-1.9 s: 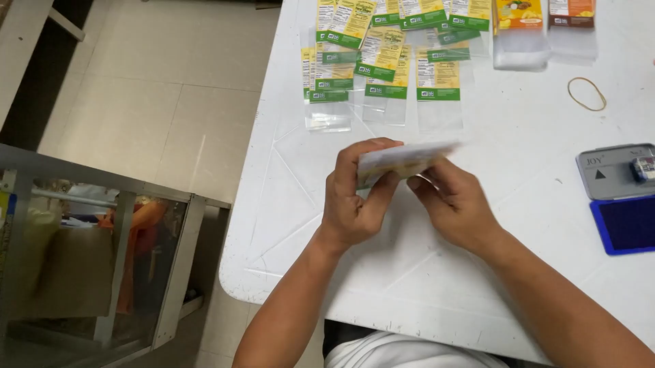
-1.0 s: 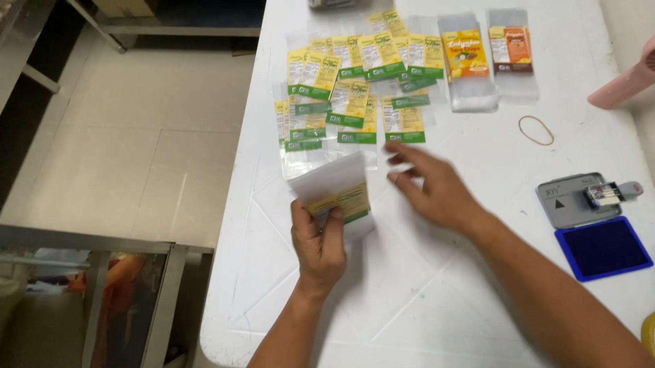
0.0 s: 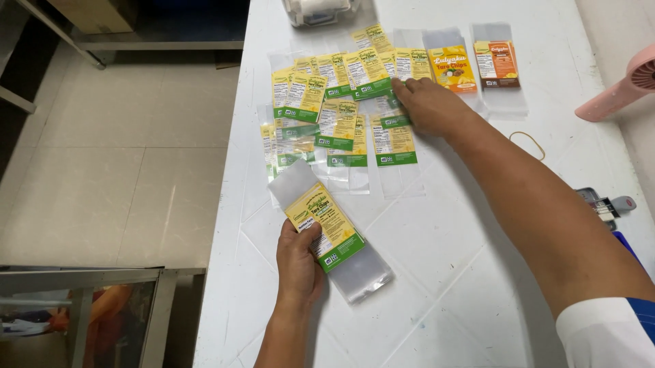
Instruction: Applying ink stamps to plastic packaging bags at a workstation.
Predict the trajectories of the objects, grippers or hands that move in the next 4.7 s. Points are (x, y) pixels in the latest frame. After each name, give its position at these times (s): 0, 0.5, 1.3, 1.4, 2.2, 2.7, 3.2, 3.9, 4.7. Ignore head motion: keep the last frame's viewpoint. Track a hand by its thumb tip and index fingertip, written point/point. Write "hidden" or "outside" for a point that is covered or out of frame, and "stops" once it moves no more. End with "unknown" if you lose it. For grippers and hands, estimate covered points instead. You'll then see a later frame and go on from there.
stack of yellow-green labeled plastic bags: (326, 227) (326, 226) (327, 226) (328, 226) (337, 232) (335, 233) (337, 231) (336, 229) (341, 231)
yellow-green labeled plastic bag: (411, 67) (412, 71) (394, 93) (393, 124) (365, 228) hidden hidden hidden hidden
small bunch of yellow-green labeled bags: (369, 74) (369, 74) (369, 74) (369, 74) (369, 74) (369, 74) (369, 74) (377, 69) (448, 129)
left hand: (317, 223)/(312, 211) (319, 221)/(314, 208) (320, 223)/(314, 209) (322, 224)/(315, 210) (344, 224)/(330, 216) (333, 221)/(322, 211) (331, 218)/(320, 207) (332, 217)/(321, 206) (340, 224)/(328, 207)
right hand: (410, 110)/(393, 83) (430, 130)/(398, 88) (421, 109)/(415, 102) (425, 140)/(417, 130) (391, 261)/(393, 216) (409, 150)/(404, 115) (358, 94)/(405, 65) (364, 95)/(415, 63) (460, 156)/(458, 145)

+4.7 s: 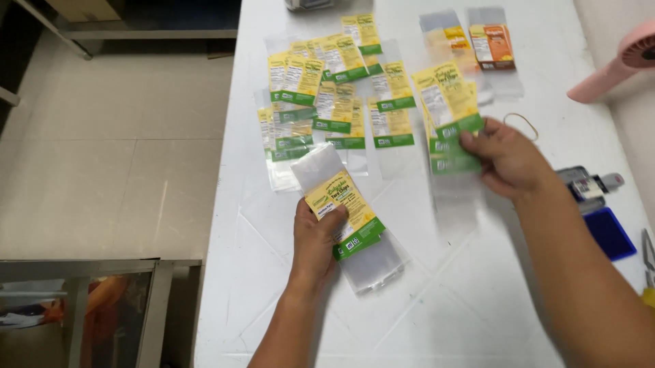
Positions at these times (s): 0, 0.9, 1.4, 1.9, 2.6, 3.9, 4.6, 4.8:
stack of yellow-green labeled plastic bags: (345, 215) (368, 230) (369, 224) (374, 224) (362, 220) (351, 219) (336, 217) (339, 217)
small bunch of yellow-green labeled bags: (448, 112) (411, 184) (444, 173) (414, 172) (408, 183) hidden hidden hidden
left hand: (344, 208)/(330, 192) (380, 225)/(358, 206) (373, 221)/(352, 202) (384, 221)/(357, 203) (364, 214)/(342, 198) (355, 206)/(336, 201) (330, 200)/(325, 188) (332, 201)/(326, 189)
right hand: (461, 138)/(459, 128) (417, 215)/(418, 197) (447, 206)/(452, 188) (423, 206)/(427, 194) (432, 220)/(431, 193) (399, 266)/(400, 236) (378, 128)/(419, 97) (380, 127)/(414, 101)

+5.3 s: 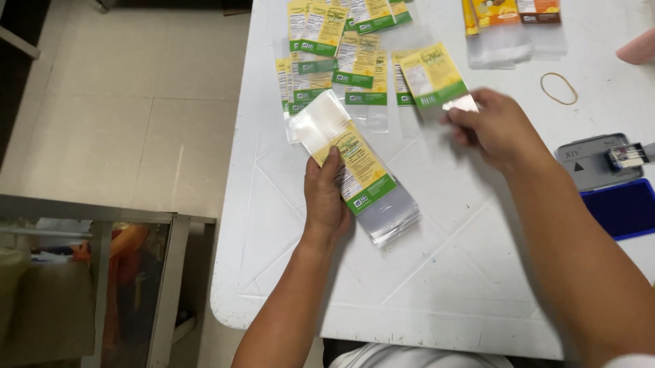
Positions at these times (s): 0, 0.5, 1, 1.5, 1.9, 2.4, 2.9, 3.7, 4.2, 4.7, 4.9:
stack of yellow-green labeled plastic bags: (355, 168) (352, 168) (354, 167) (354, 166) (353, 168) (315, 162) (322, 162) (349, 168) (359, 173) (355, 174) (354, 176)
yellow-green labeled plastic bag: (432, 77) (357, 163) hidden hidden hidden hidden hidden hidden hidden hidden hidden
yellow-green labeled plastic bag: (406, 84) (406, 84) (406, 84) (439, 87) (357, 169) hidden hidden hidden hidden hidden hidden
pair of yellow-green labeled bags: (379, 12) (379, 12) (379, 12) (379, 12) (379, 12) (379, 12) outside (423, 64) (442, 160) (403, 192) (403, 188)
left hand: (335, 149)/(340, 144) (334, 140)/(334, 145) (333, 140)/(331, 146) (325, 143)/(336, 143) (328, 145)/(334, 142) (284, 144)/(289, 143) (295, 142)/(299, 145) (326, 146)/(329, 146) (344, 156)/(340, 153) (319, 154)/(339, 156) (312, 157)/(335, 150)
right hand: (451, 114)/(451, 106) (399, 205)/(409, 186) (409, 136)/(451, 94) (469, 136)/(475, 127) (408, 204)/(411, 188) (375, 83)/(399, 51) (374, 19)/outside (446, 108)/(436, 87) (455, 188)/(448, 174) (427, 215)/(417, 192) (429, 210)/(424, 189)

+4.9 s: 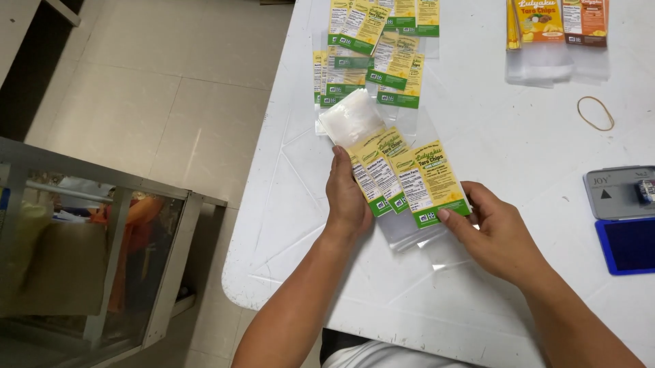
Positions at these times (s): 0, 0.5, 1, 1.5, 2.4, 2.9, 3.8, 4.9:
stack of yellow-green labeled plastic bags: (375, 172) (384, 171) (383, 174) (412, 177) (424, 184) (403, 171) (295, 133) (305, 132)
pair of yellow-green labeled bags: (428, 184) (499, 136) (388, 170) hidden hidden hidden hidden hidden
loose bunch of yellow-green labeled bags: (393, 47) (393, 47) (393, 47) (393, 47) (393, 47) (393, 47) (393, 47) (394, 27)
left hand: (337, 149)/(359, 145) (354, 149)/(361, 157) (367, 146)/(366, 150) (362, 167)/(331, 136) (356, 185)/(356, 160) (339, 156)/(359, 125) (284, 109)/(308, 103) (305, 108)/(315, 104)
right hand: (446, 213)/(442, 193) (510, 174)/(519, 157) (415, 188)/(421, 162) (468, 205)/(457, 175) (492, 203)/(493, 179) (462, 200)/(461, 175) (421, 69)/(452, 49) (388, 34)/(417, 12)

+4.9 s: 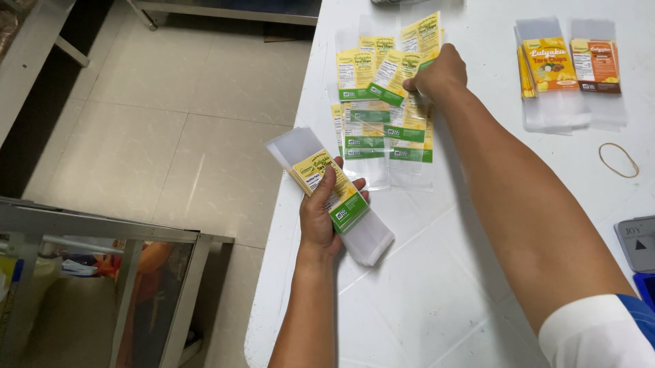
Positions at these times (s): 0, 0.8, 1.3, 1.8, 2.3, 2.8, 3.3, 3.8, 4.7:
stack of yellow-green labeled plastic bags: (330, 191) (381, 219) (411, 234) (414, 248) (417, 247) (423, 241) (423, 235) (433, 243) (412, 228)
loose bunch of yellow-green labeled bags: (407, 77) (599, 149) (567, 181) (469, 158) (443, 156) (448, 157) (472, 150) (440, 176) (447, 222)
left hand: (331, 171)/(337, 160) (392, 201)/(403, 189) (410, 209)/(437, 213) (413, 217)/(445, 211) (391, 196)/(447, 198) (393, 198)/(453, 216) (402, 201)/(451, 208) (422, 209)/(457, 215) (428, 240)/(428, 207)
right hand: (404, 85)/(431, 64) (623, 171)/(648, 127) (610, 191)/(581, 125) (488, 168)/(479, 131) (457, 161)/(458, 139) (456, 168)/(465, 139) (492, 163)/(492, 136) (460, 192)/(462, 164) (472, 227)/(475, 215)

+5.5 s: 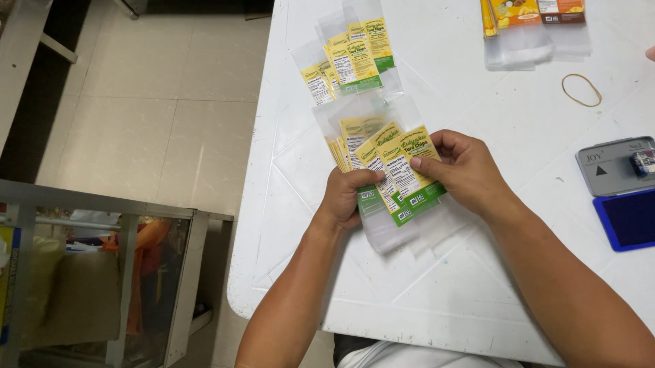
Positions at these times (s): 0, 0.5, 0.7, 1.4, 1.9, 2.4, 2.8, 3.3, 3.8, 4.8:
stack of yellow-green labeled plastic bags: (370, 169) (366, 164) (363, 164) (372, 167) (393, 171) (438, 176) (443, 175) (437, 171) (384, 155) (292, 139)
loose bunch of yellow-green labeled bags: (404, 169) (426, 162) (424, 163) (376, 167) hidden hidden hidden hidden hidden hidden
left hand: (393, 177)/(387, 150) (386, 173)/(382, 142) (379, 164)/(383, 143) (381, 157)/(381, 138) (390, 161)/(382, 132) (372, 181)/(373, 142) (377, 185)/(386, 142) (373, 181)/(368, 141) (366, 166)/(383, 124) (282, 119)/(302, 117)
right hand: (408, 165)/(411, 154) (430, 154)/(431, 139) (436, 160)/(439, 142) (388, 155)/(392, 131) (422, 201)/(413, 172) (487, 195)/(502, 151) (511, 185)/(522, 134) (510, 183)/(501, 163) (440, 187)/(430, 174) (339, 65)/(377, 27)

